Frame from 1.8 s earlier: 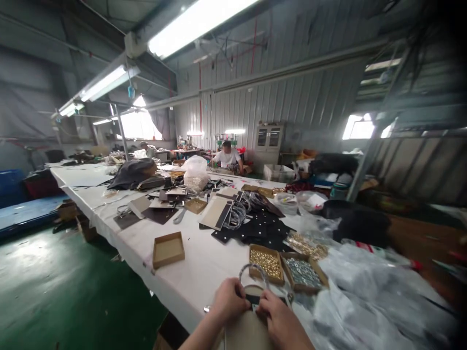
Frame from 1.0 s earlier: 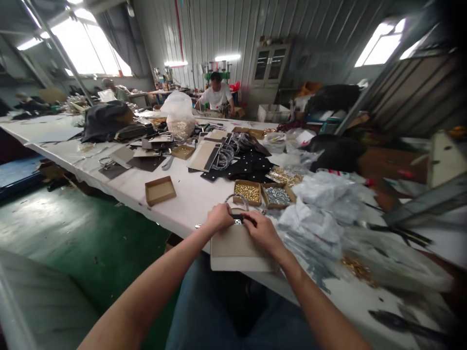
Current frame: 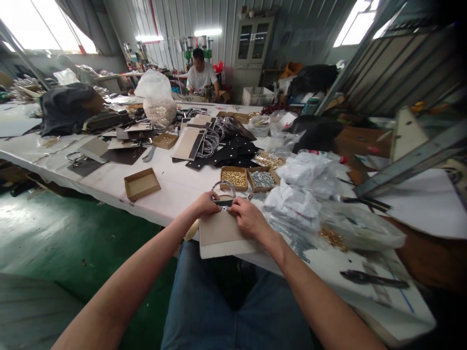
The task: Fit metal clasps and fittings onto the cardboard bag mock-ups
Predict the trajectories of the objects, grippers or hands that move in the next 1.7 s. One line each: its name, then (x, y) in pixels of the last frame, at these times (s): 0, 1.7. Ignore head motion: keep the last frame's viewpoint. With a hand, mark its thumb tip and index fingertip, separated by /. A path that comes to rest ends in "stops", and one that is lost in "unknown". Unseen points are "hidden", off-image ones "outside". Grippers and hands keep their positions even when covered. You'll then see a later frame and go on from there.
dark metal pliers: (373, 280) (298, 214)
right hand: (234, 211)/(228, 214) (298, 206)/(295, 198)

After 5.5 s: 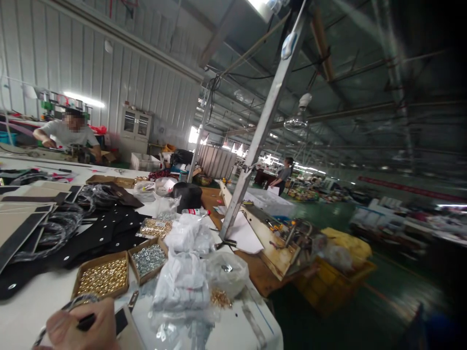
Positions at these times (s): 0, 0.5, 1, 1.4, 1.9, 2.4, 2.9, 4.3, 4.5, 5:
dark metal pliers: hidden (55, 344) (65, 334) (71, 329) (60, 337) outside outside outside outside outside

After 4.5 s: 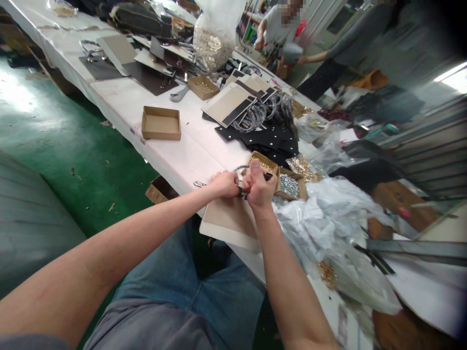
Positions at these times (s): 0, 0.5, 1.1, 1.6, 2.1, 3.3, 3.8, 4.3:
beige bag mock-up with black band, clasp and loop handle: (232, 218) (231, 218) (232, 217) (239, 220) (244, 230) (246, 235) (251, 239) (258, 225)
dark metal pliers: (257, 181) (259, 186) (260, 185) (273, 212) (272, 206) (272, 207) (271, 203) (336, 235)
left hand: (240, 192)/(238, 185) (240, 193)/(238, 186) (240, 194)/(238, 185) (242, 189)/(242, 170) (247, 213)/(243, 206) (245, 219)/(243, 214) (247, 219)/(246, 215) (246, 214)/(245, 207)
right hand: (257, 159)/(257, 182) (266, 165)/(256, 185) (272, 162)/(263, 184) (257, 205)/(271, 205) (252, 207)/(268, 200) (252, 215)/(265, 193) (251, 214)/(264, 191) (343, 210)/(329, 239)

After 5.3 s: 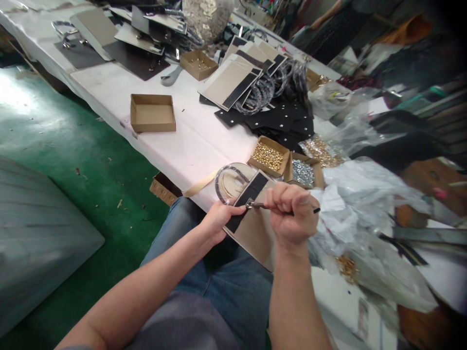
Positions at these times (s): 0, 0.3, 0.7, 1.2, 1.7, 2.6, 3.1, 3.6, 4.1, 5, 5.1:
dark metal pliers: (283, 207) (281, 207) (287, 209) (287, 207) (285, 209) (283, 210) (272, 202) (284, 208) (276, 205) hidden hidden
right hand: (302, 193)/(289, 215) (304, 195)/(289, 216) (342, 204)/(311, 219) (329, 200)/(310, 218) (348, 209)/(311, 220) (333, 205)/(305, 219) (310, 179)/(289, 202) (312, 179)/(302, 203) (302, 176)/(282, 201) unknown

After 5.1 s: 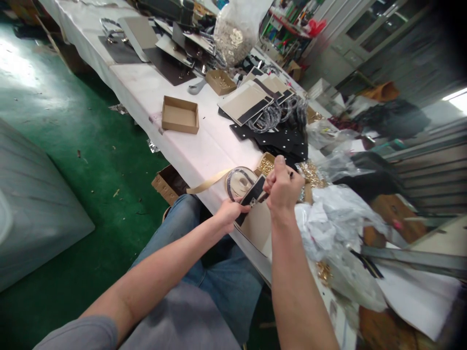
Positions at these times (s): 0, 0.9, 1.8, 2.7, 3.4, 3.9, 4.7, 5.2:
dark metal pliers: hidden (281, 213) (281, 209) (269, 201) (274, 202) (272, 201) (276, 207) (286, 215)

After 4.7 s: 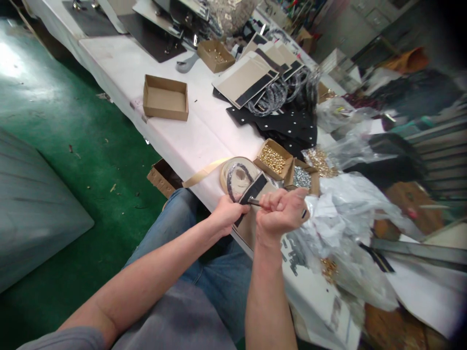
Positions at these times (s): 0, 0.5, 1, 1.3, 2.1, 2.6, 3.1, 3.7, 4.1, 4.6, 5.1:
beige bag mock-up with black band, clasp and loop handle: (255, 215) (261, 216) (256, 215) (258, 216) (262, 215) (262, 219) (258, 251) (242, 208) (232, 202) (233, 190) (226, 183)
dark metal pliers: (276, 207) (288, 214) (279, 205) (275, 200) (285, 200) (288, 202) (301, 194) (302, 217) (292, 225) (283, 233) (251, 216)
left hand: (255, 210)/(252, 205) (258, 210)/(254, 203) (256, 211)/(253, 205) (260, 212)/(258, 202) (259, 212)/(256, 204) (260, 212)/(261, 201) unknown
right hand: (306, 188)/(284, 209) (342, 207)/(305, 221) (312, 183)/(288, 207) (293, 175)/(270, 196) (321, 179)/(295, 202) (326, 176)/(299, 202) (276, 192)/(277, 181) (289, 191)/(275, 192) (282, 207)/(276, 214) (271, 193)/(264, 210) (252, 185)/(247, 199)

